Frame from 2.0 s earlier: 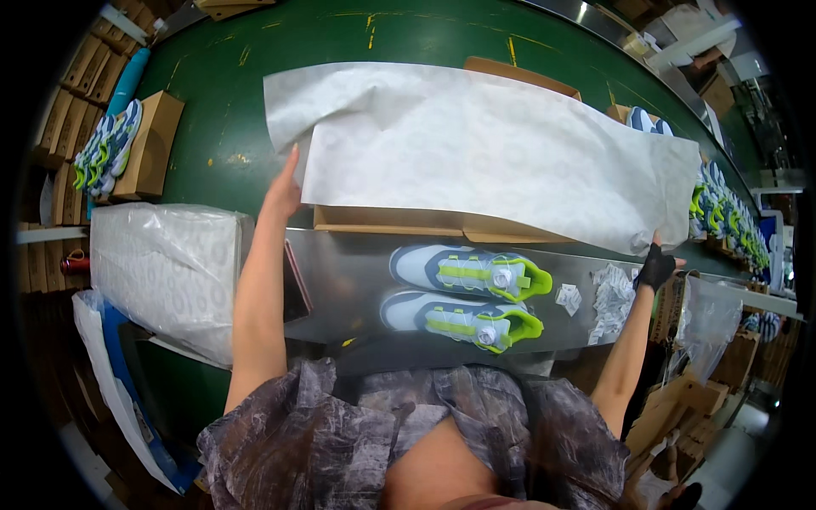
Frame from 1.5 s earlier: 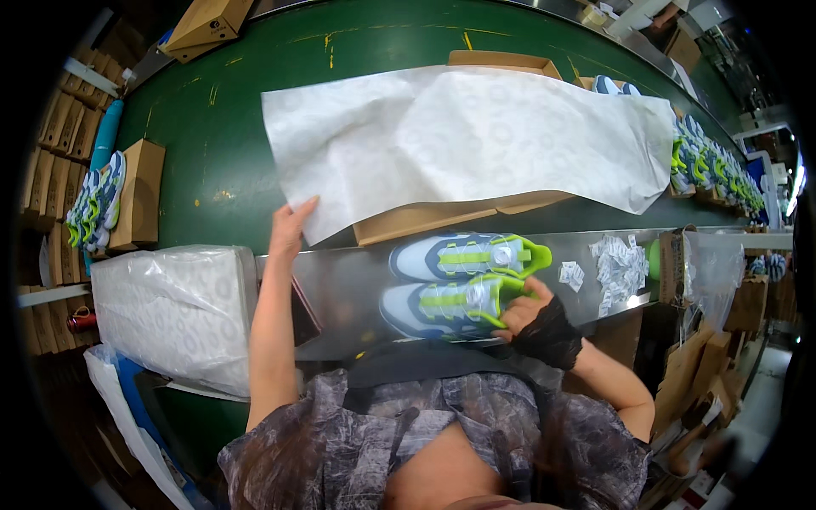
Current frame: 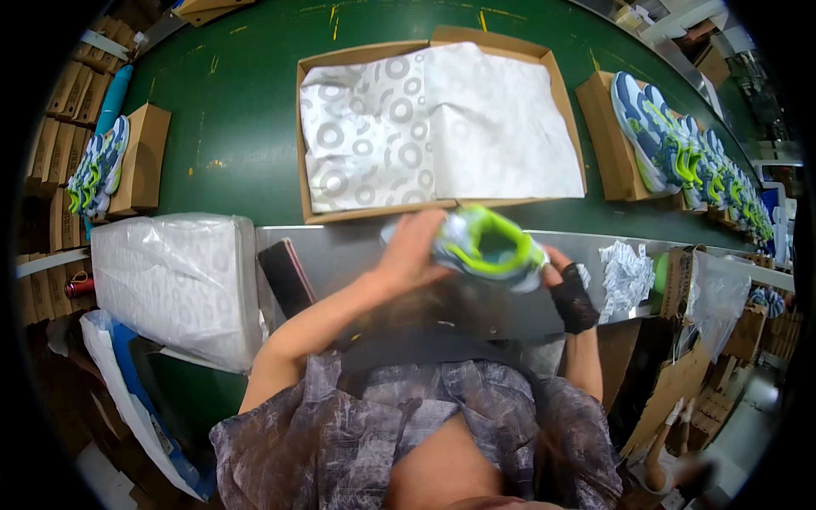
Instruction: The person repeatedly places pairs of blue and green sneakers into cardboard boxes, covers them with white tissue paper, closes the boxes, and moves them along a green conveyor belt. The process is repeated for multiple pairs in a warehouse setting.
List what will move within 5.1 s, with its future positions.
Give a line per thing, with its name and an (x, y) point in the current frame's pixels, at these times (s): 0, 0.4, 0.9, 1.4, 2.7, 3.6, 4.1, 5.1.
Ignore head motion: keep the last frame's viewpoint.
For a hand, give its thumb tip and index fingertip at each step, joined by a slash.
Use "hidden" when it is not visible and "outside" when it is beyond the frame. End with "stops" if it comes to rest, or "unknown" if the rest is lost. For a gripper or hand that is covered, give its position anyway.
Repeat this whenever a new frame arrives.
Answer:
brown cardboard shoe box: (383, 134) (383, 134) (410, 131) (413, 128) hidden hidden hidden hidden
blue and green sneaker: (472, 246) (391, 107) (440, 129) hidden hidden hidden hidden hidden
blue and green sneaker: (641, 131) (641, 131) (641, 131) (641, 131) (641, 131) (641, 131) (641, 131) (511, 252)
blue and green sneaker: (666, 134) (666, 134) (666, 134) (666, 134) (666, 134) (666, 134) (666, 134) (550, 201)
small white desiccant packet: hidden hidden hidden hidden hidden (531, 272) (499, 255) (442, 135)
left hand: (452, 278)/(452, 219) (390, 161)/(376, 135) (438, 134)/(429, 150) (359, 145)/(358, 141) (184, 296)/(197, 281) (537, 275)/(537, 277) (510, 254)/(511, 252) (485, 165)/(477, 144)
right hand: (539, 267)/(535, 244) (504, 270)/(506, 238) (519, 192)/(513, 189) (493, 214)/(469, 180) (576, 300)/(589, 293) (558, 295)/(547, 291) (564, 274)/(568, 270) (566, 296)/(575, 275)

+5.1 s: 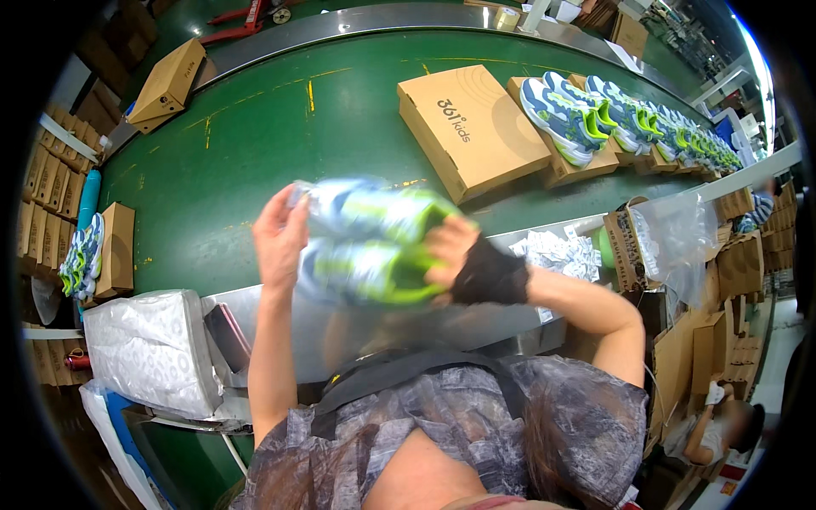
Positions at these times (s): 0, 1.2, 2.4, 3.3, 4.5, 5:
brown cardboard shoe box: (469, 130) (304, 203) (242, 216) stops
blue and green sneaker: (367, 272) (362, 337) (362, 337) (362, 337) (289, 176) hidden
blue and green sneaker: (380, 213) (347, 296) stops
white tissue paper sheet: hidden hidden (108, 333) (325, 228) (266, 198) (297, 187)
small white desiccant packet: (298, 195) (309, 231) (309, 231) hidden hidden hidden
left hand: (303, 205)/(300, 191) (267, 270)/(258, 267) (91, 323)/(94, 320) (187, 260)/(171, 259) (182, 218)/(186, 215) (255, 206)/(254, 196)
right hand: (438, 296)/(436, 272) (456, 228)/(447, 244) (272, 300)/(248, 265) (544, 178)/(549, 177) (307, 183)/(315, 186) (265, 252)/(266, 228)

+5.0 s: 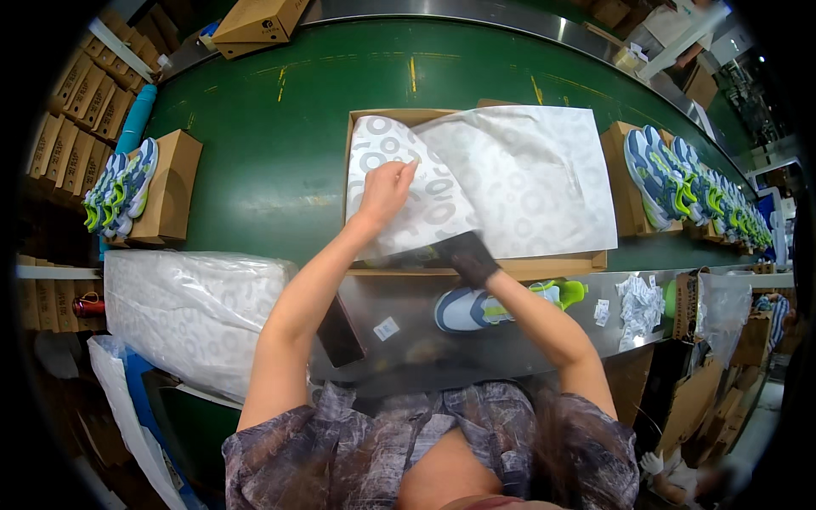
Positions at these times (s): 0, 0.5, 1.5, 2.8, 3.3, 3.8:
brown cardboard shoe box: (421, 191) (421, 191) (425, 190) (283, 260) (248, 485) (248, 485)
blue and green sneaker: (497, 306) (497, 306) (446, 189) hidden hidden hidden
white tissue paper sheet: (482, 181) (472, 193) (493, 168) hidden hidden hidden
small white desiccant packet: (386, 329) (386, 329) (386, 329) (386, 329) (413, 322) (437, 308)
left hand: (426, 184)/(417, 169) (446, 240)/(429, 202) (447, 179)/(433, 215) (221, 348)/(238, 324) (251, 439)/(261, 416) (430, 299)/(441, 299)
right hand: (435, 241)/(438, 213) (610, 268)/(609, 267) (511, 257)/(513, 258) (463, 277)/(466, 243) (425, 324)/(416, 320) (564, 258)/(575, 240)

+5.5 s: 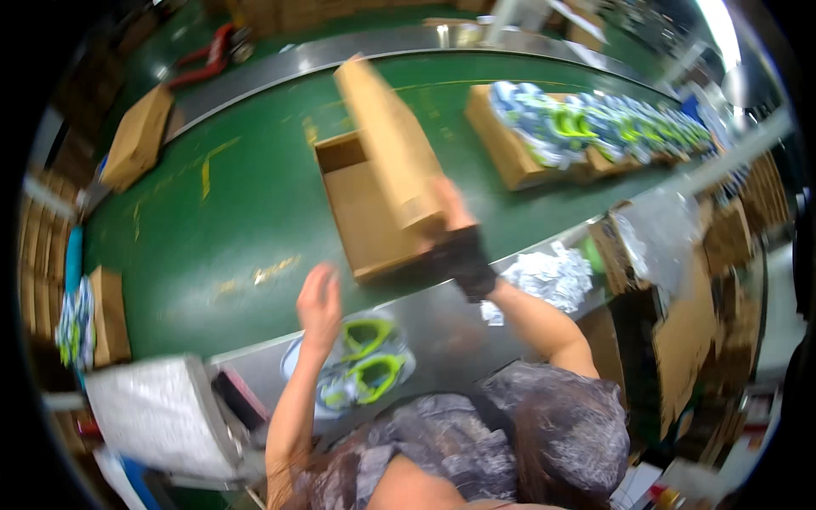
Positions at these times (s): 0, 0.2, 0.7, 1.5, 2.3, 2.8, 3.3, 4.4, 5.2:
brown cardboard shoe box: (380, 185) (273, 259) (231, 294) stops
blue and green sneaker: (357, 382) (357, 382) (357, 382) (357, 382) (357, 382) (357, 382) (357, 382) (351, 389) (401, 152)
white tissue paper sheet: hidden hidden hidden (171, 352) (332, 257) (361, 237) (367, 210) (363, 246) (251, 222)
left hand: (338, 277)/(339, 273) (314, 289)/(309, 281) (186, 415)/(179, 416) (158, 322)/(157, 312) (175, 306)/(196, 323) (274, 258)/(264, 196) (235, 180)/(243, 172) (210, 294)/(216, 290) (211, 322)/(207, 321)
right hand: (441, 236)/(451, 190) (489, 249)/(491, 240) (454, 305)/(459, 294) (289, 345)/(278, 292) (542, 208)/(538, 212) (549, 220)/(536, 213) (553, 217)/(539, 211) (388, 406)/(381, 387) (418, 154)/(413, 152)

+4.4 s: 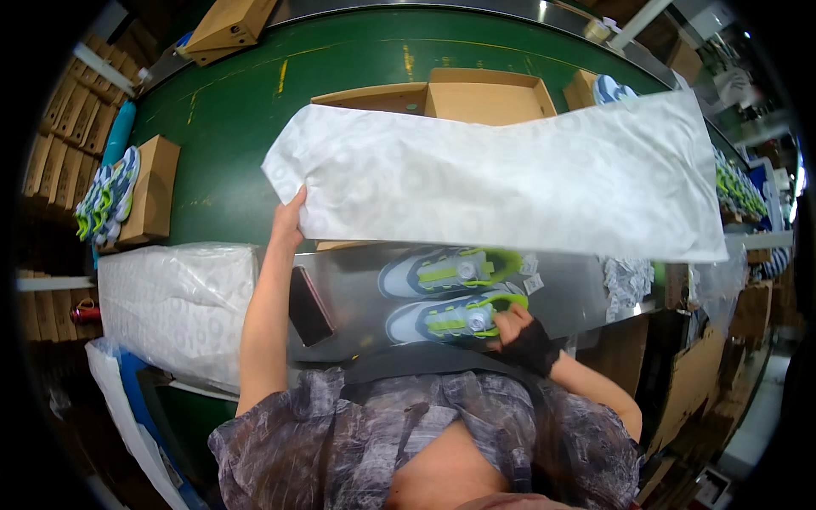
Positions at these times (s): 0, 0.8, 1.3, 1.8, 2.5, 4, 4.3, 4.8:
brown cardboard shoe box: (389, 105) (389, 105) (389, 105) (389, 105) (389, 105) (381, 150) (369, 154) (413, 186)
blue and green sneaker: (453, 319) (576, 113) (372, 162) (356, 188) hidden hidden hidden hidden
blue and green sneaker: (450, 272) (450, 272) (450, 272) (450, 272) (437, 266) (385, 144) hidden hidden
white tissue paper sheet: (497, 181) (385, 122) (341, 158) (385, 134) (401, 151) (421, 116) hidden hidden
left hand: (303, 188)/(307, 187) (294, 220)/(285, 218) (243, 222)/(248, 224) (332, 197)/(319, 174) (382, 192)/(374, 165) (311, 168)/(326, 169) (300, 172)/(312, 184) (353, 203)/(354, 206)
right hand: (491, 341)/(494, 320) (598, 122)/(589, 118) (400, 142)/(406, 142) (357, 197)/(358, 190) (479, 261)/(493, 248) (461, 187)/(462, 166) (442, 209)/(410, 183) (421, 291)/(408, 248)

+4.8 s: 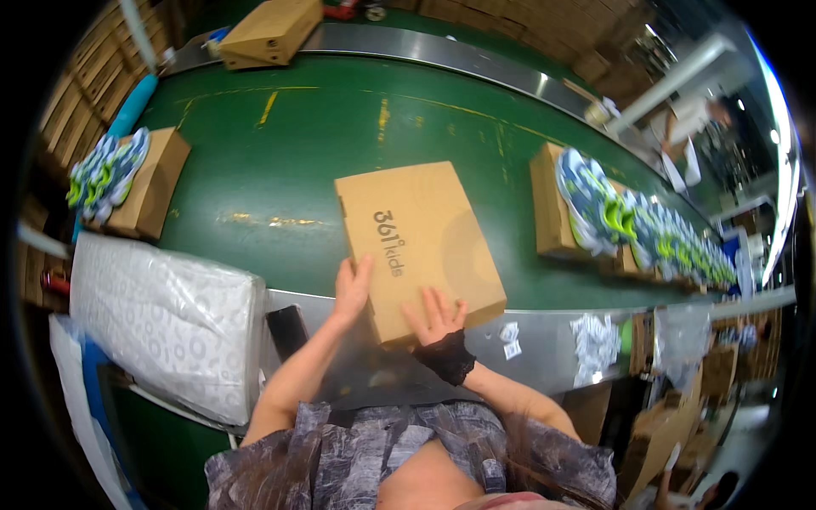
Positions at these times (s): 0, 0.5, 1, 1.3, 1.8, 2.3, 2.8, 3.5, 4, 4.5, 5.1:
brown cardboard shoe box: (418, 249) (446, 268) (501, 309) (502, 313) (494, 318) (494, 313) (532, 291) (166, 352) (400, 496) (400, 496) hidden
blue and green sneaker: (587, 201) (587, 201) (587, 201) (587, 201) (587, 201) (587, 201) (587, 201) (587, 201) (587, 201) (587, 201) (558, 218)
blue and green sneaker: (612, 204) (612, 204) (612, 204) (612, 204) (612, 204) (612, 204) (612, 204) (612, 204) (612, 204) (612, 204) (588, 204)
small white desiccant packet: hidden hidden hidden hidden hidden hidden hidden (553, 341) (542, 332) (448, 330) (367, 333)
left hand: (365, 255)/(361, 256) (358, 252)/(364, 255) (395, 291)/(399, 290) (399, 288)/(388, 283) (391, 318)/(386, 311) (358, 225)/(351, 231) (389, 253)/(394, 249) (179, 396)/(183, 383) (434, 347)/(438, 339) (445, 324)/(447, 334) (361, 328)/(367, 338)
right hand: (413, 346)/(411, 306) (406, 337)/(400, 321) (421, 379)/(422, 370) (422, 384)/(427, 370) (432, 396)/(432, 379) (439, 388)/(430, 380) (438, 365)/(438, 352) (550, 344)/(553, 339) (554, 319)/(550, 305) (533, 330)/(543, 314) (559, 255)/(567, 239)

